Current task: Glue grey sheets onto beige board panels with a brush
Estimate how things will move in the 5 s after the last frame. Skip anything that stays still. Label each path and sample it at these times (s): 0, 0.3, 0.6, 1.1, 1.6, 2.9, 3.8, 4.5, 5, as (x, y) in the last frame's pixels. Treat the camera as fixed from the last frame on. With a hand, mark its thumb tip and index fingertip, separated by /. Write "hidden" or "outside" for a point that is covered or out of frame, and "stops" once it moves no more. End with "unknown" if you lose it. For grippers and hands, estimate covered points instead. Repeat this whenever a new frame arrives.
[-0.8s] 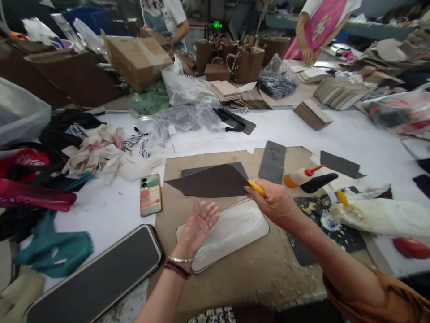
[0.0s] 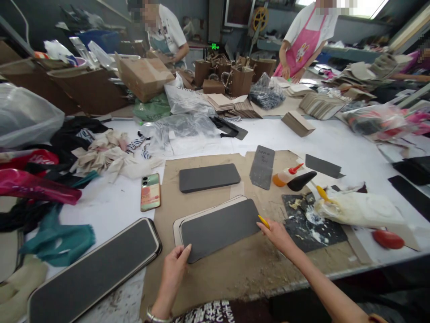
yellow-handled glue brush: (265, 223) (259, 219) (258, 217) (260, 215) (260, 216) (253, 215) stops
grey sheet: (221, 230) (219, 227) (220, 225) (221, 225) (216, 228) (210, 228) (210, 228) (213, 226) (209, 227)
beige board panel: (216, 224) (216, 224) (216, 224) (216, 224) (216, 229) (209, 230) stops
left hand: (193, 244)/(189, 255) (194, 238)/(188, 255) (193, 238)/(189, 253) (189, 246)/(184, 248) (179, 244)/(178, 249) (177, 242)/(177, 250) (176, 241)/(177, 249) (173, 237)/(176, 243) (174, 237)/(175, 242)
right hand: (259, 224)/(259, 228) (255, 220)/(257, 223) (254, 220)/(256, 222) (258, 218)/(260, 219) (254, 218)/(255, 220) (245, 219)/(249, 223) stops

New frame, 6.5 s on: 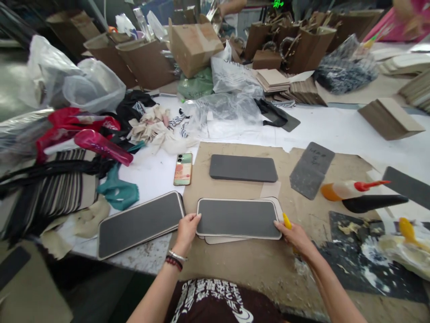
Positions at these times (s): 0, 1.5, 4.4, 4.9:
yellow-handled glue brush: (288, 223) (185, 213) (322, 247) (229, 223)
grey sheet: (239, 218) (129, 231) (134, 225) (134, 225)
beige board panel: (239, 219) (128, 232) (134, 226) (134, 226)
left hand: (203, 212)/(203, 219) (79, 250)/(92, 244) (205, 244)/(207, 235) (203, 243)/(206, 234)
right hand: (275, 222)/(281, 232) (174, 215)/(183, 219) (324, 246)/(322, 245) (225, 221)/(227, 222)

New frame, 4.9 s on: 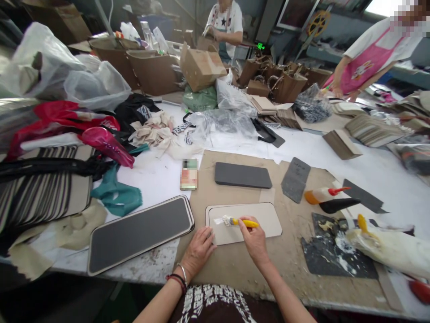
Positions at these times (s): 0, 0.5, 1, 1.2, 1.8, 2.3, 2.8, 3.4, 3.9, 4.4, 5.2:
yellow-handled glue brush: (242, 223) (242, 215) (287, 215) (274, 216) (247, 230) (281, 225) (240, 242) (266, 243) (269, 245) (271, 244) (225, 232)
right hand: (239, 220)/(239, 222) (241, 212)/(240, 214) (286, 211)/(284, 214) (269, 211)/(266, 212) (244, 229)/(242, 229) (274, 221)/(271, 221) (240, 239)/(233, 236) (262, 242)/(260, 241) (267, 244)/(262, 241) (272, 240)/(267, 236) (221, 231)/(218, 231)

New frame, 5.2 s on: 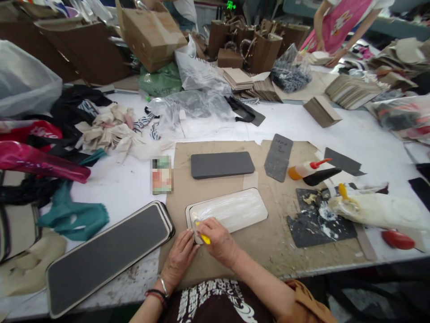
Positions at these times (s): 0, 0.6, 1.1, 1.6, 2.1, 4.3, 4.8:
yellow-handled glue brush: (203, 235) (275, 219) (291, 199) (258, 177) (254, 173) hidden (306, 254)
grey sheet: (222, 164) (222, 164) (222, 164) (222, 164) (222, 163) (198, 158) (225, 255)
left hand: (195, 246)/(197, 236) (196, 246)/(198, 236) (200, 239)/(199, 231) (209, 179)/(208, 170) (206, 173)/(205, 172) (195, 174)/(198, 167) (165, 251)/(161, 221)
right hand: (199, 234)/(195, 235) (273, 218)/(271, 218) (289, 192)/(285, 197) (250, 171)/(248, 172) (245, 173)/(245, 172) unknown

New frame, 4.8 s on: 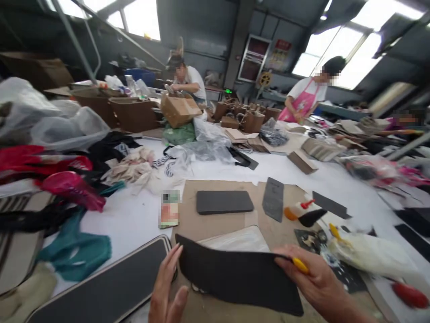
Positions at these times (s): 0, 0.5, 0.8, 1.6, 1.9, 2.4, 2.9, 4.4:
yellow-handled glue brush: (300, 266) (307, 281) (281, 260) (261, 237) (262, 237) (261, 235) (268, 240) (269, 244)
grey sheet: (239, 277) (242, 301) (234, 278) (232, 252) (233, 252) (231, 253) stops
beige board panel: (235, 242) (235, 242) (235, 242) (235, 242) (235, 242) (235, 242) (235, 251) (233, 253)
left hand: (183, 277)/(179, 248) (191, 277)/(190, 274) (197, 271)/(194, 279) (200, 253)/(198, 265) (200, 255)/(198, 265) (202, 255)/(197, 266) (200, 256)/(197, 265) (194, 266)/(193, 273)
right hand: (273, 257)/(269, 260) (288, 280)/(289, 289) (272, 261)/(275, 267) (261, 239)/(262, 242) (260, 240)/(261, 242) (259, 237)/(260, 239) (267, 241)/(267, 242) (260, 247)/(265, 253)

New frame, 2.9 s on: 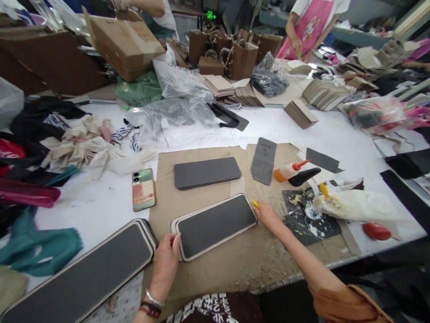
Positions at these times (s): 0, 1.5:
left hand: (180, 235)/(179, 242) (175, 244)/(175, 250)
right hand: (254, 207)/(254, 207) (246, 214)/(252, 218)

